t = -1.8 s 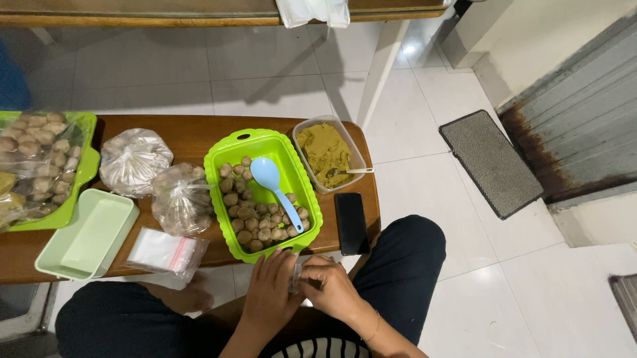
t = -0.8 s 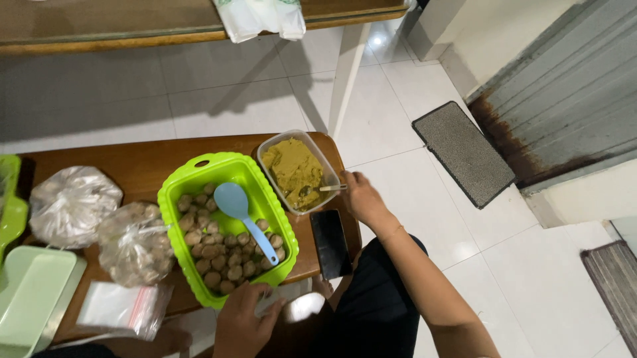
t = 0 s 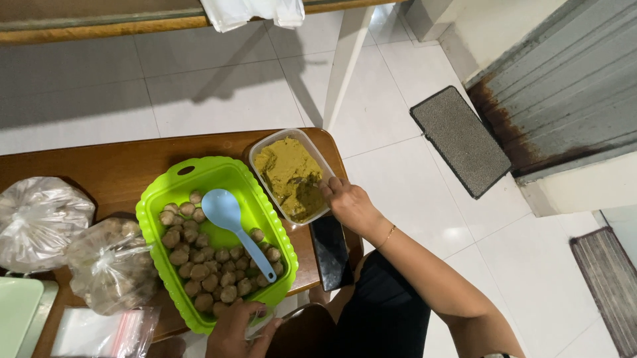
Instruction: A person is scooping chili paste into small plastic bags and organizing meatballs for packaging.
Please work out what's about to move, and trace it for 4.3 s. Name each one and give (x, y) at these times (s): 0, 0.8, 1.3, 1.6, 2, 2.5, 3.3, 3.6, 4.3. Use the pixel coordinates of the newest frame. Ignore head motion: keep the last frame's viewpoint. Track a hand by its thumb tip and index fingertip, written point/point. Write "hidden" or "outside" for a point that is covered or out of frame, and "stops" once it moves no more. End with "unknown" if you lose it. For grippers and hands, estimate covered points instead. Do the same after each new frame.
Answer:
small clear zip bag: (259, 324) (267, 314) stops
small metal spoon: (317, 185) (320, 189) (320, 193) (324, 188) (316, 189) (322, 188) (323, 181) (321, 184) (317, 198)
left hand: (277, 319)/(265, 310) (287, 307)/(274, 302) (285, 307)/(273, 299) (285, 308)/(272, 299) stops
right hand: (337, 192)/(321, 179) (336, 199)/(314, 194) (336, 201)/(310, 195) (340, 201)/(321, 183) (333, 198)/(319, 187) (338, 199)/(322, 193) (345, 198)/(327, 182) (338, 195)/(330, 190) (338, 208)/(326, 206)

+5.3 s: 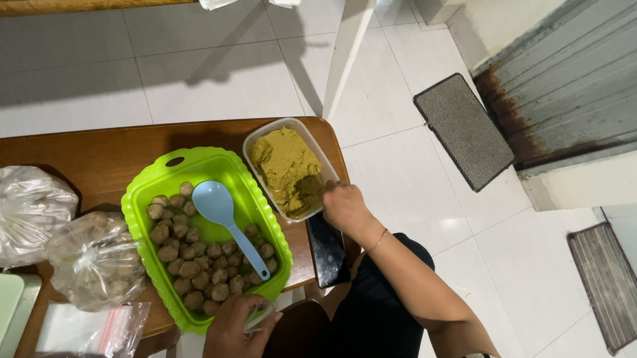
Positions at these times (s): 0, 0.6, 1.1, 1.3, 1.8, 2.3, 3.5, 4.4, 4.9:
small clear zip bag: (258, 316) (257, 312) (252, 246) (257, 222) (277, 197) (289, 199) (288, 188) (248, 195) (248, 199)
small metal spoon: (315, 193) (304, 209) (304, 201) (313, 195) (321, 188) (314, 181) (310, 171) (304, 203) (300, 195)
left hand: (278, 313)/(265, 303) (276, 310)/(262, 299) (270, 253)/(257, 235) (271, 227)/(255, 205) (285, 201)/(272, 182) (289, 194)/(288, 178) (301, 187)/(288, 171) (259, 194)/(257, 174) (261, 202)/(258, 180)
right hand: (335, 201)/(330, 200) (311, 205)/(313, 215) (323, 195)/(321, 200) (336, 189)/(333, 190) (344, 180)/(338, 185) (329, 171)/(326, 174) (330, 170)/(330, 168) (322, 207)/(323, 207) (322, 205)/(322, 206)

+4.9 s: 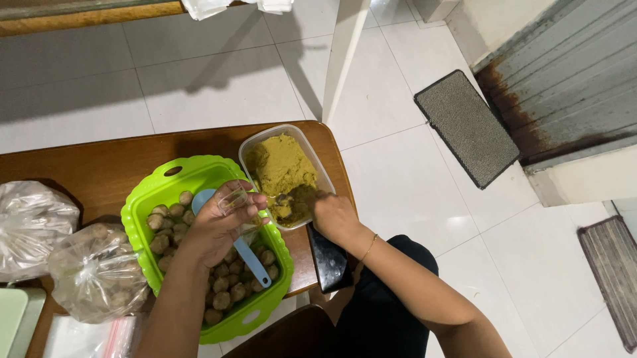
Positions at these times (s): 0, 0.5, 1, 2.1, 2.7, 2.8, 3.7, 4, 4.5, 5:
small clear zip bag: (242, 206) (240, 209) (243, 210) (288, 203) (284, 204) (281, 205) (282, 202) (279, 209) (277, 253) (285, 336)
small metal spoon: (298, 200) (297, 208) (298, 208) (298, 200) (290, 200) (294, 198) (319, 194) (314, 196) (317, 203) (315, 208)
left hand: (255, 209)/(252, 187) (258, 214)/(251, 188) (264, 214)/(252, 192) (285, 205)/(279, 189) (282, 214)/(275, 189) (282, 211)/(272, 188) (289, 200)/(275, 182) (292, 199)/(282, 181) (280, 244)/(281, 224) (287, 318)/(291, 306)
right hand: (320, 209)/(320, 210) (319, 219)/(320, 226) (313, 203)/(313, 206) (305, 213)/(303, 211) (297, 205)/(307, 213) (312, 209)/(315, 205) (342, 203)/(338, 200) (332, 213)/(331, 210) (330, 217)/(330, 204) (305, 328)/(305, 325)

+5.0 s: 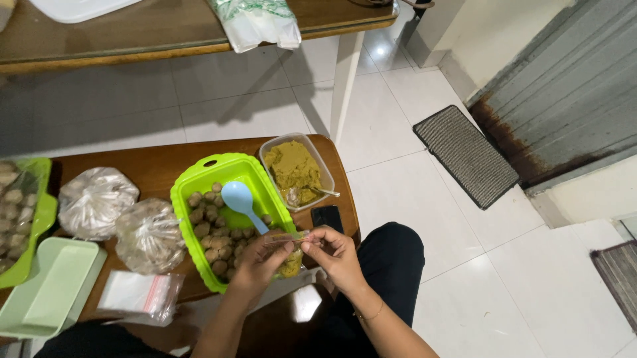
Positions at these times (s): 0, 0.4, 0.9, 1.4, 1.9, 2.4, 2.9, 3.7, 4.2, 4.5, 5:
small clear zip bag: (290, 255) (280, 286) (282, 296) (284, 297) (287, 291) (286, 297) (286, 298) (278, 300) (274, 297) (277, 293) (270, 290)
left hand: (291, 245)/(295, 241) (277, 273)/(282, 267) (279, 283)/(282, 279) (280, 283)/(285, 277) (276, 285)/(279, 279) (275, 287)/(278, 282) (275, 287)/(280, 286) (276, 286)/(275, 285) (269, 286)/(270, 290) (267, 287)/(268, 294) (267, 286)/(265, 284)
right hand: (303, 244)/(303, 242) (293, 270)/(292, 272) (295, 280)/(292, 280) (291, 283)/(291, 280) (300, 276)/(299, 276) (291, 286)/(288, 283) (290, 285)/(287, 284) (280, 288)/(278, 290) (282, 287)/(280, 287) (286, 285)/(286, 286) (278, 285)/(276, 285)

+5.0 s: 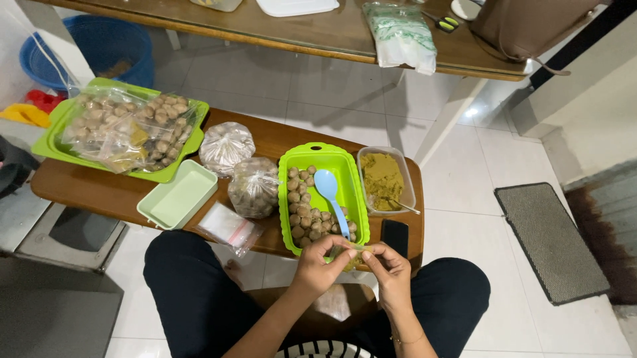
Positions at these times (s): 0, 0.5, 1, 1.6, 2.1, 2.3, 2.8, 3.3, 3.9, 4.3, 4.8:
small clear zip bag: (354, 256) (282, 222) (175, 194) (182, 206) stops
small clear zip bag: hidden hidden hidden hidden hidden hidden hidden hidden hidden (247, 230) (290, 228)
left hand: (353, 251)/(350, 249) (276, 221)/(278, 217) (166, 194)/(167, 194) (170, 219)/(176, 209) (226, 250)/(231, 214) (221, 257)/(237, 216) (220, 250)/(244, 213) (227, 242)/(244, 220) (230, 250)/(244, 217) (233, 258)/(241, 217) (239, 248)/(238, 214)
right hand: (364, 253)/(362, 253) (369, 257)/(370, 237) (373, 256)/(370, 245) (357, 262)/(353, 249) (275, 276)/(271, 273) (256, 251)/(255, 253) (247, 237)/(250, 239) (250, 237)/(249, 241) (248, 231)/(247, 234) (264, 241)/(260, 251) (304, 233)/(299, 230)

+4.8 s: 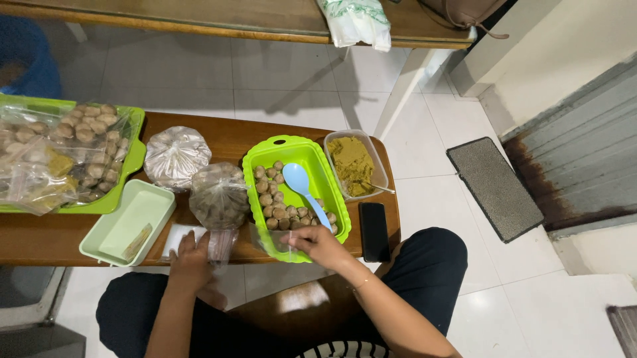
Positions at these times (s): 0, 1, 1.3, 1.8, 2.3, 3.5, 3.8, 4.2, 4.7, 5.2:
small clear zip bag: (273, 241) (298, 284) (300, 282) (308, 277) (310, 277) (304, 281) (307, 281) (316, 290) (320, 286) (311, 272)
left hand: (216, 268)/(207, 232) (301, 297)/(296, 294) (306, 296)/(295, 296) (307, 296)/(303, 293) (305, 294)/(307, 298) (292, 294)/(291, 302) (297, 295)/(294, 306) (315, 303)/(309, 308) (314, 292)/(318, 269) (322, 270)/(310, 262)
right hand: (289, 243)/(282, 241) (294, 284)/(300, 289) (293, 282)/(299, 287) (299, 279)/(307, 284) (303, 280)/(310, 284) (321, 279)/(322, 282) (325, 280)/(323, 284) (315, 281)/(312, 279) (321, 287)/(320, 274) (358, 240)/(353, 239)

